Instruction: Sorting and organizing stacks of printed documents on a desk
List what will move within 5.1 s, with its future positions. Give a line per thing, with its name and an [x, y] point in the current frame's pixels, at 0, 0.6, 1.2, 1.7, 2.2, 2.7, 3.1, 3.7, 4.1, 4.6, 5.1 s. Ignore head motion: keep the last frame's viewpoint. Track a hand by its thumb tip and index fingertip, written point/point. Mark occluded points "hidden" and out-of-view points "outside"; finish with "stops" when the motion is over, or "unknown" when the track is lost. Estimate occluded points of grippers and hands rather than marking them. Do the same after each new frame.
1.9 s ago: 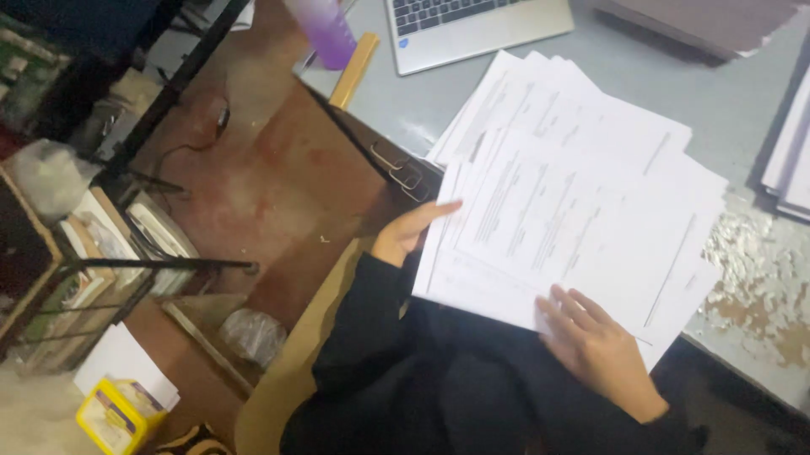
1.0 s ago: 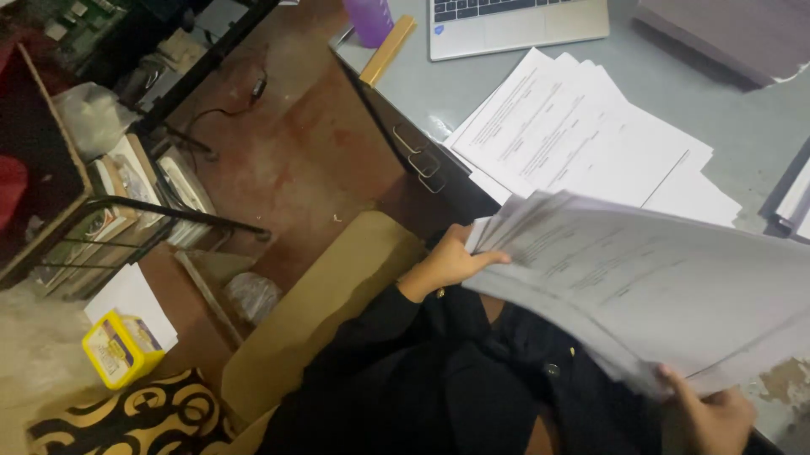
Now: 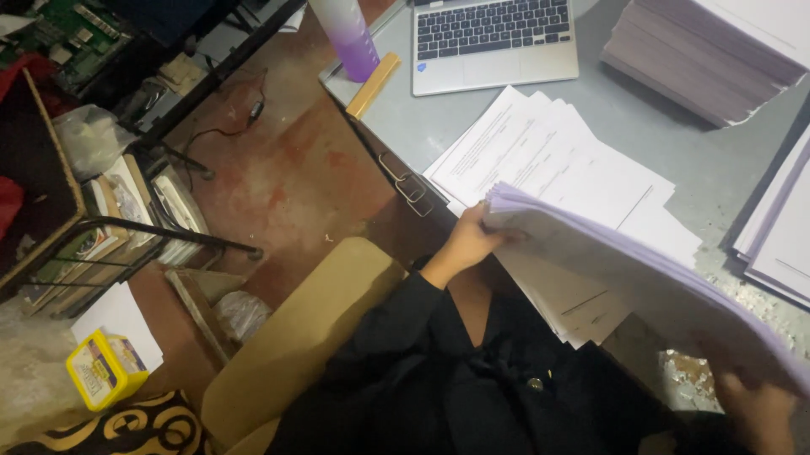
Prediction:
bundle of printed papers: [645, 281] [703, 311] [795, 203] [765, 219] stops
folded printed sheet: [554, 164] [554, 164] [554, 164] [554, 164] [554, 164] [537, 182] [535, 198] [558, 230] [558, 269] [574, 244] [557, 228]
left hand: [522, 237]/[519, 204] [397, 171]/[403, 168] [375, 176]/[378, 173] [423, 166]/[419, 159] [443, 185]/[434, 163] [445, 185]/[439, 181] [437, 186]/[430, 189] [432, 183]/[426, 189] [430, 208]/[456, 200] [464, 179]/[478, 187] [468, 195]/[478, 202]
right hand: [708, 342]/[727, 337] [764, 395]/[782, 389] outside unknown

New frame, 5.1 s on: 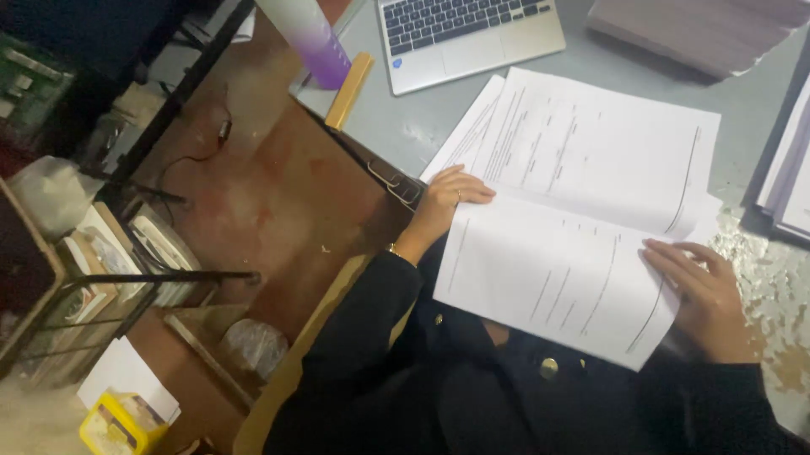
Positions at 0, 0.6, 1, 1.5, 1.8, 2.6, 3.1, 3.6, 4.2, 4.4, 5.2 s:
folded printed sheet: [582, 215] [583, 216] [583, 218] [600, 164] [595, 157] [593, 150] stops
left hand: [478, 193]/[490, 199] [475, 199]/[496, 214] [467, 198]/[492, 205] [482, 181]/[471, 184] [484, 184]/[475, 185] [487, 184]/[473, 169] [498, 189]/[468, 141] [504, 191]/[479, 188] [502, 191]/[451, 145] [502, 193]/[464, 150] [551, 234]/[561, 216]
right hand: [648, 277]/[646, 250] [645, 276]/[632, 247] [631, 248]/[641, 238] [665, 216]/[676, 224] [653, 232]/[676, 225] [652, 232]/[683, 195] [646, 225]/[691, 187] [641, 222]/[738, 180] [636, 222]/[750, 187] [636, 226]/[757, 187] [560, 240]/[563, 212]

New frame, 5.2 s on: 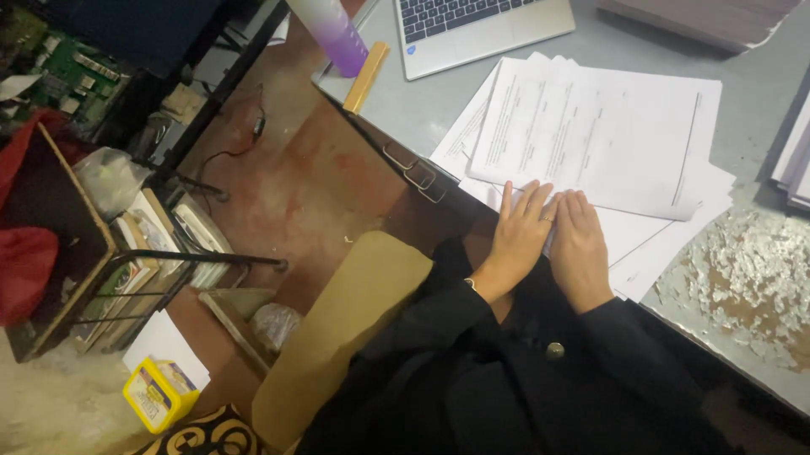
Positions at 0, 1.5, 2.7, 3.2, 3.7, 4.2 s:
folded printed sheet: [592, 139] [591, 134] [579, 153] [551, 260] [541, 280] [550, 293]
left hand: [550, 216]/[559, 198] [503, 210]/[487, 182] [493, 197]/[500, 192] [517, 312]/[511, 304] [521, 330]/[522, 324] [517, 339]/[507, 330]
right hand: [557, 221]/[560, 192] [649, 247]/[686, 206] [618, 239]/[645, 213] [538, 301]/[527, 291] [527, 318]/[527, 318] [551, 310]/[548, 318]

